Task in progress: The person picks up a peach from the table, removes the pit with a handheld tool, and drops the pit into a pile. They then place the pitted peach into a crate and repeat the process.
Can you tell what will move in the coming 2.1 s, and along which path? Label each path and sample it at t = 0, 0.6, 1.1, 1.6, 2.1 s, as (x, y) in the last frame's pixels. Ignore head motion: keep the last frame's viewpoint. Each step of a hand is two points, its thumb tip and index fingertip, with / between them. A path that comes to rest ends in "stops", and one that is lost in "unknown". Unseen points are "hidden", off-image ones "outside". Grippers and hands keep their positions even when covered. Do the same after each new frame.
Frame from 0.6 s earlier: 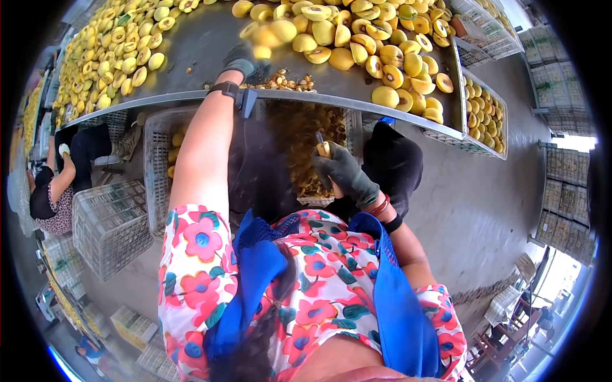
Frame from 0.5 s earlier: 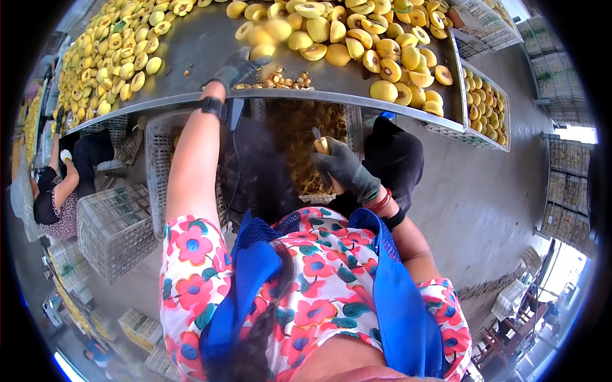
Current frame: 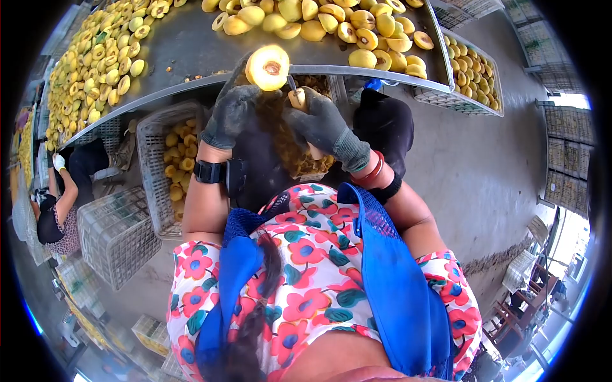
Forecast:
yellow peach half: (268, 68) (281, 80) (278, 84) (284, 93) (286, 91)
wooden-handled pitting tool: (300, 105) (304, 109) (299, 114) (306, 129) (308, 132)
left hand: (253, 95)/(257, 77) (285, 91)/(271, 62) (281, 87)/(269, 67) (286, 100)/(286, 76) (274, 92)/(283, 75)
right hand: (285, 115)/(286, 105) (288, 112)/(286, 100) (281, 124)/(279, 119) (293, 138)/(296, 142) (302, 146)/(300, 142)

